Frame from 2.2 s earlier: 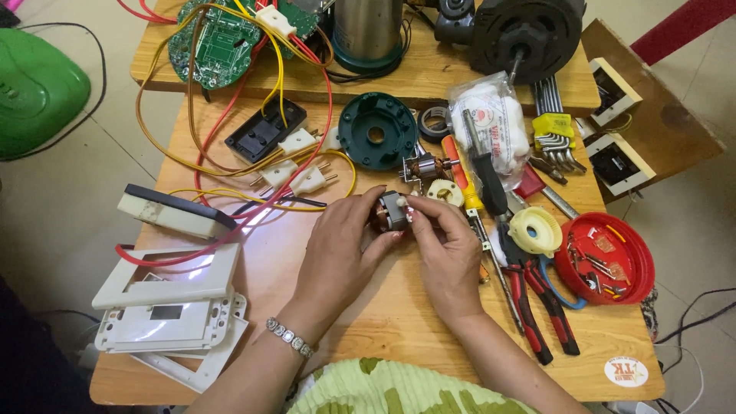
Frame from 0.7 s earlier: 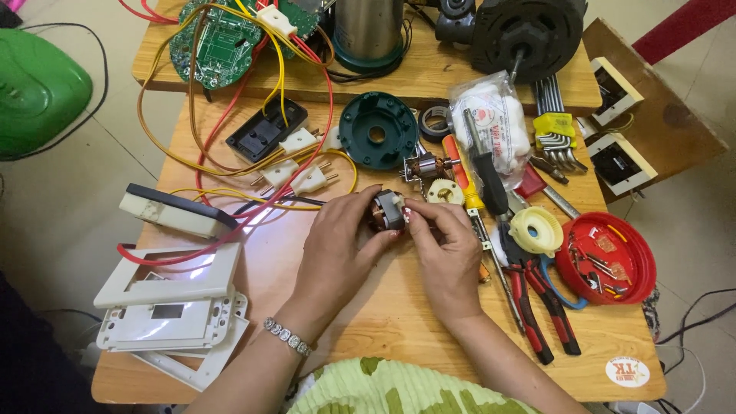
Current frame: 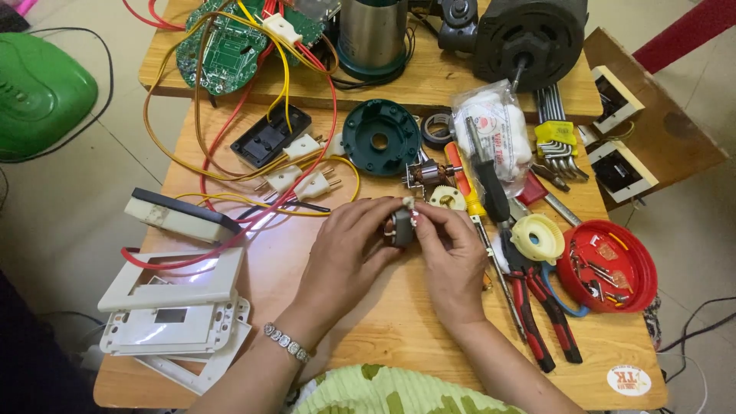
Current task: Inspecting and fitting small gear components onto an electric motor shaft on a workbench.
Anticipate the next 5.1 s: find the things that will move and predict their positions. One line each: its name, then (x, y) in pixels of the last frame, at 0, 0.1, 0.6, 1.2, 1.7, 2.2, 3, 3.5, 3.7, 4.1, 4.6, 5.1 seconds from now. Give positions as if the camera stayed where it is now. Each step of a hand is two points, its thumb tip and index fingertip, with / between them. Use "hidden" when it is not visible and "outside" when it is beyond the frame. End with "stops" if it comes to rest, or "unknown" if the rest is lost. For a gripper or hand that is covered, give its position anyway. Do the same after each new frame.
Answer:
small grey motor stator with copper windings: (400, 228) (397, 225) (389, 216) (402, 230) (393, 214) (391, 216) (393, 222) (391, 225) (386, 218) (389, 220) (396, 228) (394, 226)
small white cotton wad: (409, 204) (405, 204) (399, 210) (410, 206) (405, 208) (405, 207) (408, 210) (401, 215) (395, 219) (398, 216) (409, 211) (406, 209)
left hand: (399, 253)/(401, 199) (399, 249)/(395, 196) (394, 237)/(386, 191) (408, 257)/(403, 208) (396, 233)/(385, 193) (396, 244)/(392, 191) (405, 243)/(391, 200) (402, 244)/(391, 201) (397, 239)/(382, 197) (401, 243)/(386, 199) (404, 250)/(395, 205) (404, 248)/(393, 204)
right hand: (420, 216)/(416, 205) (417, 217)/(414, 206) (410, 220)/(406, 212) (423, 216)/(415, 207) (417, 218)/(411, 209) (415, 220)/(414, 211) (418, 223)/(416, 214) (411, 223)/(408, 214) (406, 226)/(403, 217) (408, 227)/(404, 215) (421, 221)/(418, 212) (415, 225)/(412, 209)

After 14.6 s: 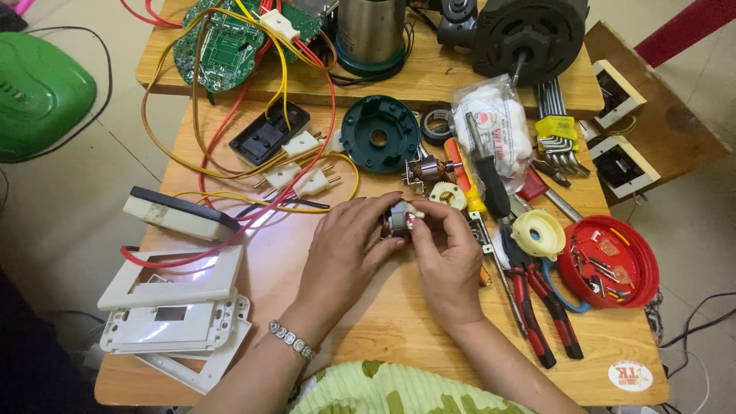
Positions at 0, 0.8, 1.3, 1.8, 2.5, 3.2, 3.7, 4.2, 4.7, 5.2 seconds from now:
small grey motor stator with copper windings: (398, 220) (389, 209) (392, 217) (388, 212) (391, 216) (388, 219) (387, 216) (387, 217) (386, 213) (383, 211)
small white cotton wad: (414, 214) (421, 213) (403, 218) (400, 219) (413, 211) (409, 215) (408, 209) (408, 212) (405, 212) (399, 211)
left hand: (402, 243)/(398, 193) (402, 236)/(377, 178) (403, 246)/(392, 190) (397, 244)/(389, 188) (400, 242)/(395, 189) (401, 244)/(387, 193) (397, 241)/(381, 185) (394, 243)/(387, 189) (393, 239)/(383, 187) (393, 235)/(379, 184)

